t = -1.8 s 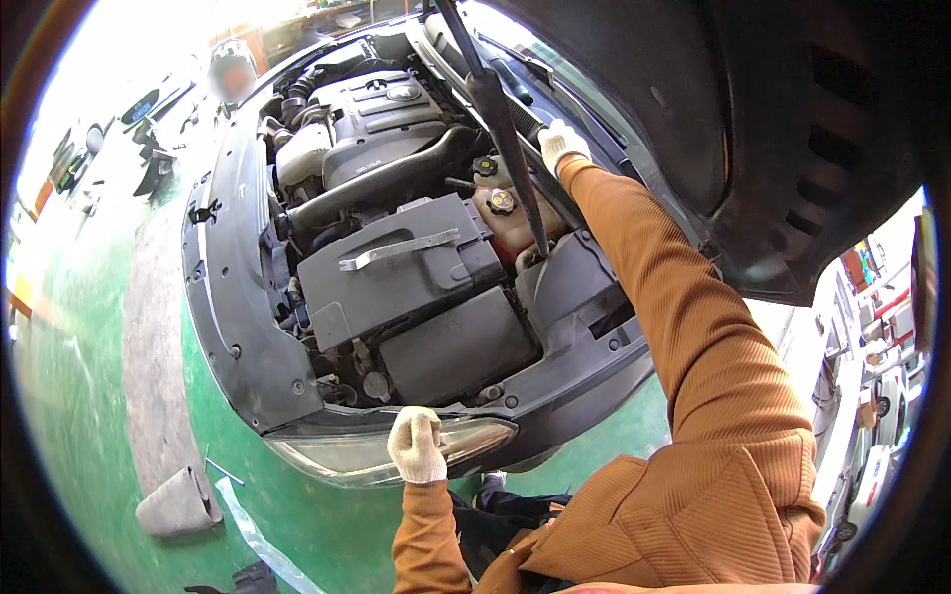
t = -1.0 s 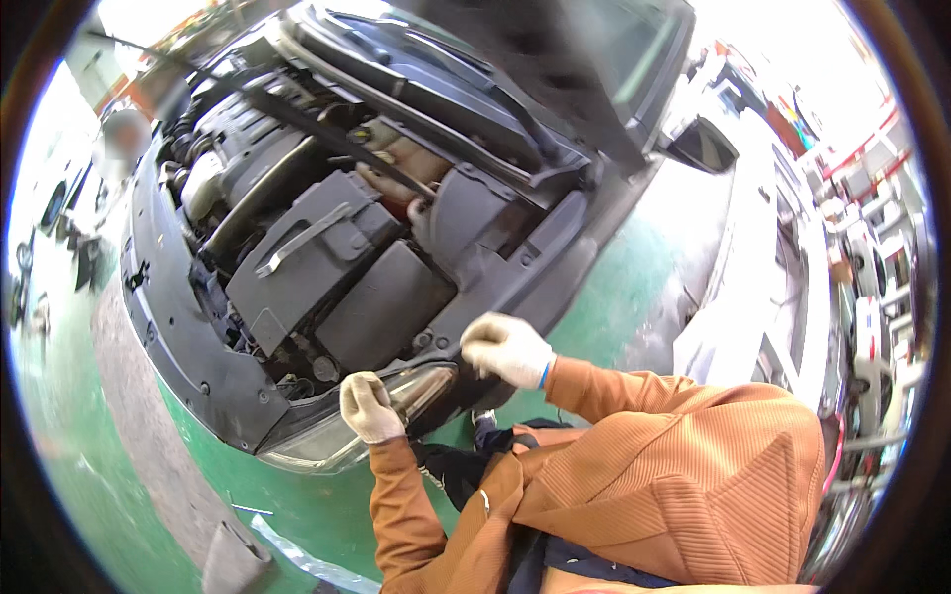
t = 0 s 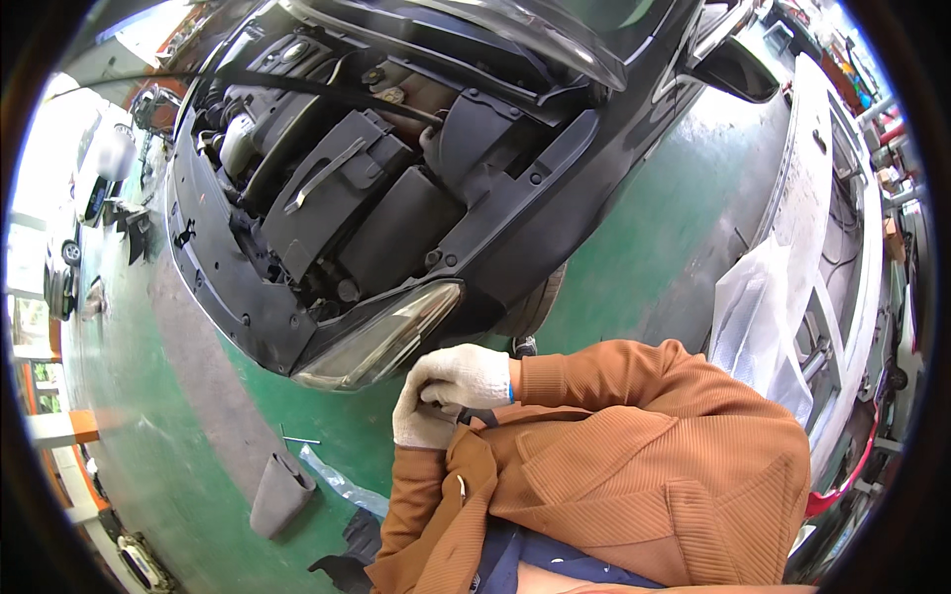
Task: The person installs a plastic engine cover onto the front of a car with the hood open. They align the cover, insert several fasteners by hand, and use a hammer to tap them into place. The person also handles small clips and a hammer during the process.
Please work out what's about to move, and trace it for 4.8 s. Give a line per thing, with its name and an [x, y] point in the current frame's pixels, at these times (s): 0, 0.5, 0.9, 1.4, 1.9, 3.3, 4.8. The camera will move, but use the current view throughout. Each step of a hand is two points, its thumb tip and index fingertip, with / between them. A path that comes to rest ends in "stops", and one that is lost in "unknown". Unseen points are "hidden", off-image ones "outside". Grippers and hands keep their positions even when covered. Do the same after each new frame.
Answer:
handful of small clips and screws: hidden [311, 458] [274, 494] [232, 478] [192, 445] hidden hidden
small black push clip: hidden hidden hidden [224, 463] hidden hidden [300, 367]
left hand: [404, 374]/[427, 365] [300, 455]/[308, 453] [266, 489]/[264, 484] [227, 478]/[223, 472] [187, 442]/[181, 426] [176, 386]/[182, 384] [248, 364]/[246, 369]
right hand: [429, 396]/[417, 386] [310, 460]/[299, 449] [268, 486]/[262, 483] [224, 459]/[225, 458] [180, 432]/[174, 431] [173, 396]/[175, 390] [298, 372]/[305, 370]

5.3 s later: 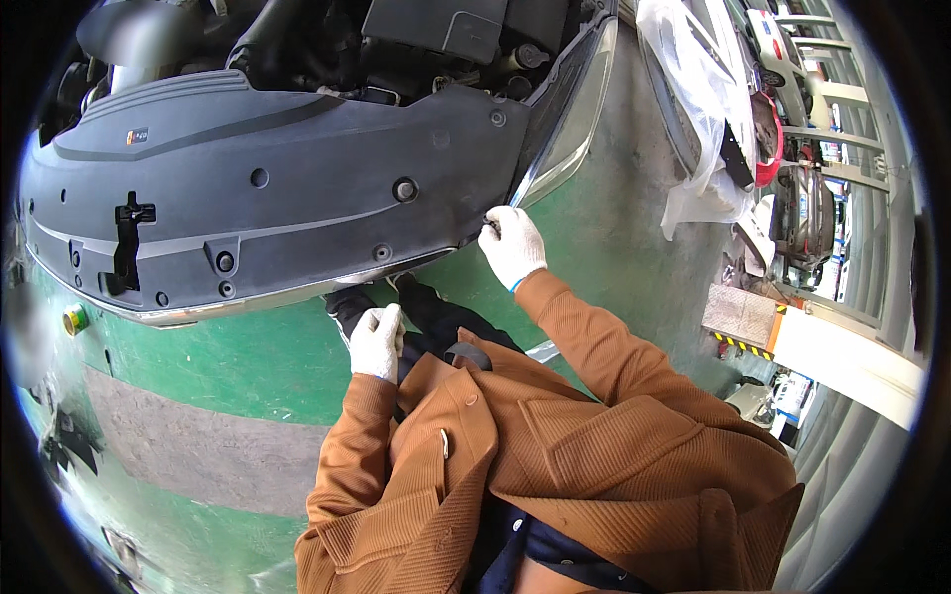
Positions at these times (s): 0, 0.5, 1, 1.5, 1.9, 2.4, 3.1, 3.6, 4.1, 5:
left hand: [394, 306]/[396, 324] [375, 306]/[381, 323] [375, 306]/[380, 323] [351, 310]/[355, 327] [350, 309]/[350, 328] [344, 299]/[346, 317] [370, 299]/[370, 318] [374, 288]/[375, 305] [351, 278]/[355, 297] [273, 220]/[276, 238]
right hand: [488, 226]/[492, 216] [489, 219]/[498, 217] [500, 211]/[509, 207] [493, 214]/[504, 218] [494, 226]/[500, 219] [489, 220]/[498, 218] [482, 224]/[487, 220] [470, 219]/[476, 218] [481, 217]/[483, 215] [492, 225]/[501, 220]

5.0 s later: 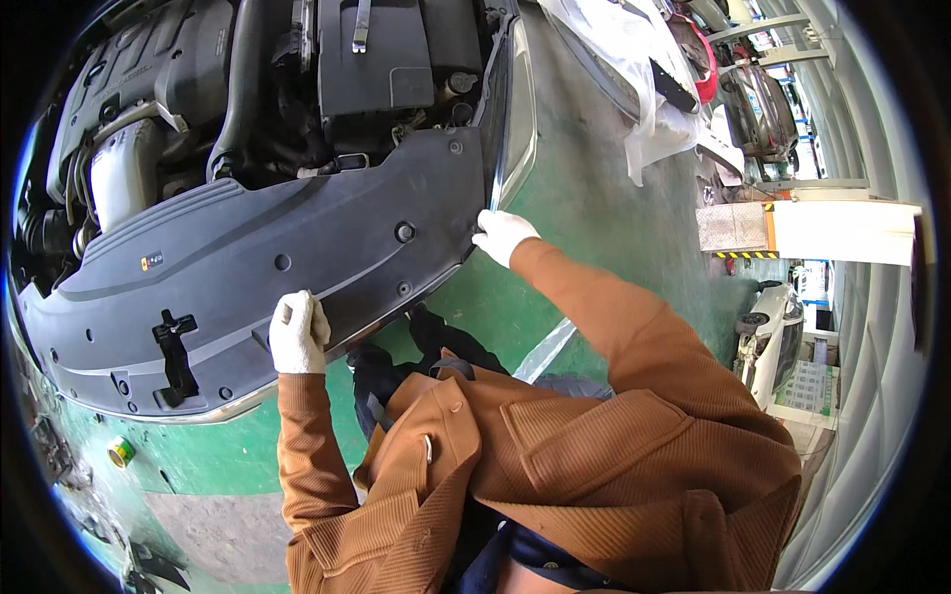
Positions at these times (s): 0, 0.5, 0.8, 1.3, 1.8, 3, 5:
metal chisel bar: hidden hidden [175, 406] [175, 406] [175, 406] [175, 406] [174, 429]
right hand: [481, 235]/[487, 228] [481, 229]/[491, 225] [484, 223]/[495, 220] [481, 234]/[490, 233] [476, 225]/[487, 245] [475, 220]/[469, 248] [204, 435]/[208, 432]

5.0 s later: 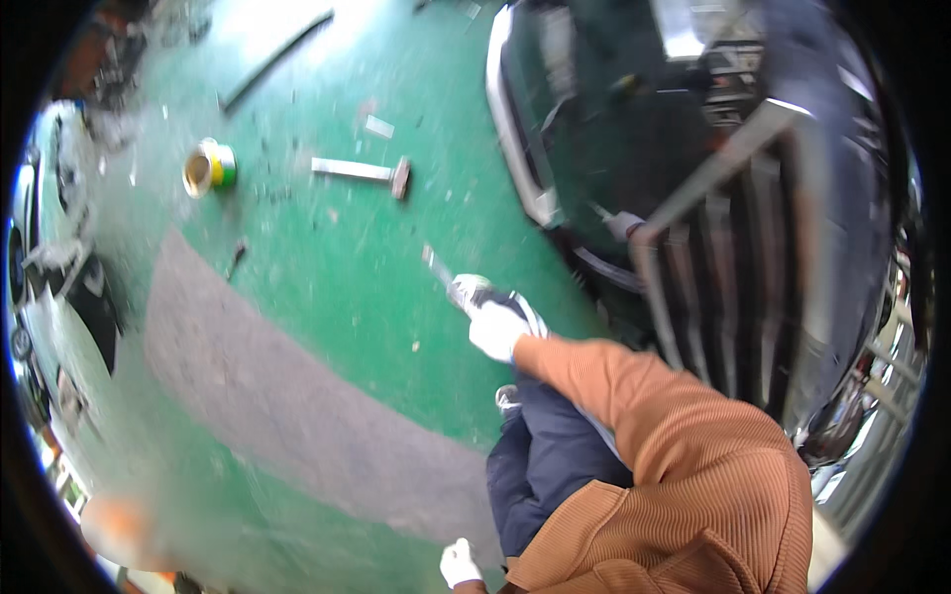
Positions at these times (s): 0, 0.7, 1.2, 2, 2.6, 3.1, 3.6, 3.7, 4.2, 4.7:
metal chisel bar: [452, 284] [774, 580] [842, 496] [848, 434] [848, 429] [851, 433] [843, 455] [837, 462] [839, 476] [838, 480]
handful of small clips and screws: hidden hidden hidden hidden hidden hidden hidden [820, 436] [821, 473] [814, 475]
left hand: [469, 540]/[470, 541] [675, 502]/[675, 476] [809, 422]/[813, 411] [820, 388]/[827, 381] [820, 393]/[827, 384] [819, 391]/[826, 381] [832, 409]/[828, 407] [830, 422]/[826, 422] [831, 464]/[830, 452] [820, 470]/[825, 457]
right hand: [479, 327]/[483, 327] [730, 554]/[736, 543] [816, 467]/[818, 465] [855, 433]/[846, 435] [847, 425]/[838, 427] [850, 430]/[845, 430] [823, 445]/[822, 444] [818, 453]/[816, 450] [824, 471]/[826, 461] [828, 473]/[827, 471]

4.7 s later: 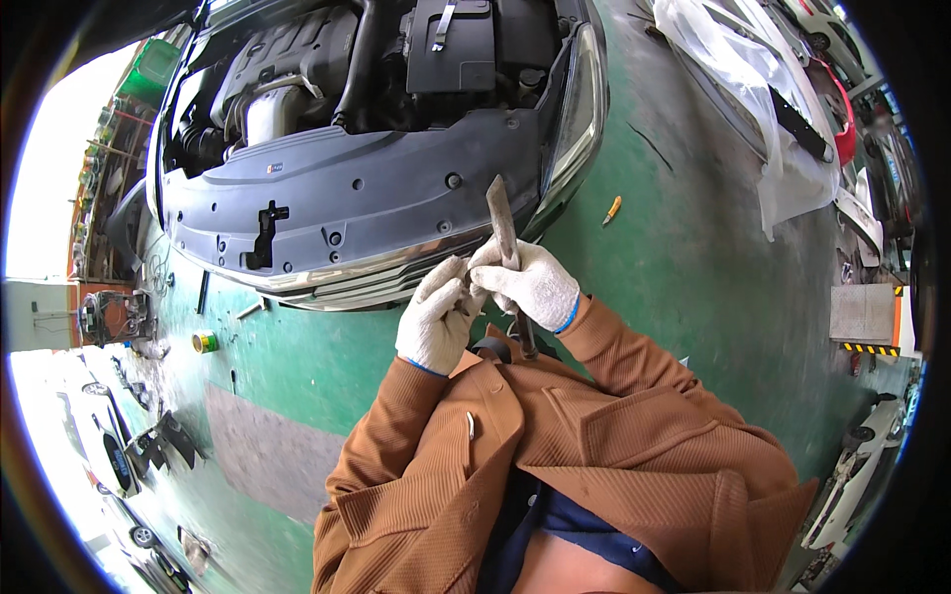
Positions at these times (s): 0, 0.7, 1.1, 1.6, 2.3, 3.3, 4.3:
metal chisel bar: [510, 261] [505, 289] [458, 246] [317, 204] [330, 208] stops
small thin fastener: hidden [475, 294] [416, 282] hidden hidden [348, 259] hidden
left hand: [452, 285]/[456, 260] [466, 310]/[473, 310] [425, 302]/[425, 304] [354, 297]/[356, 298] [321, 282]/[328, 279] [350, 302]/[348, 310] [325, 321]/[322, 330]
right hand: [480, 273]/[473, 273] [484, 315]/[481, 310] [451, 264]/[458, 255] [322, 210]/[325, 203] [328, 262]/[328, 253] [353, 263]/[355, 256] [357, 266]/[354, 259]

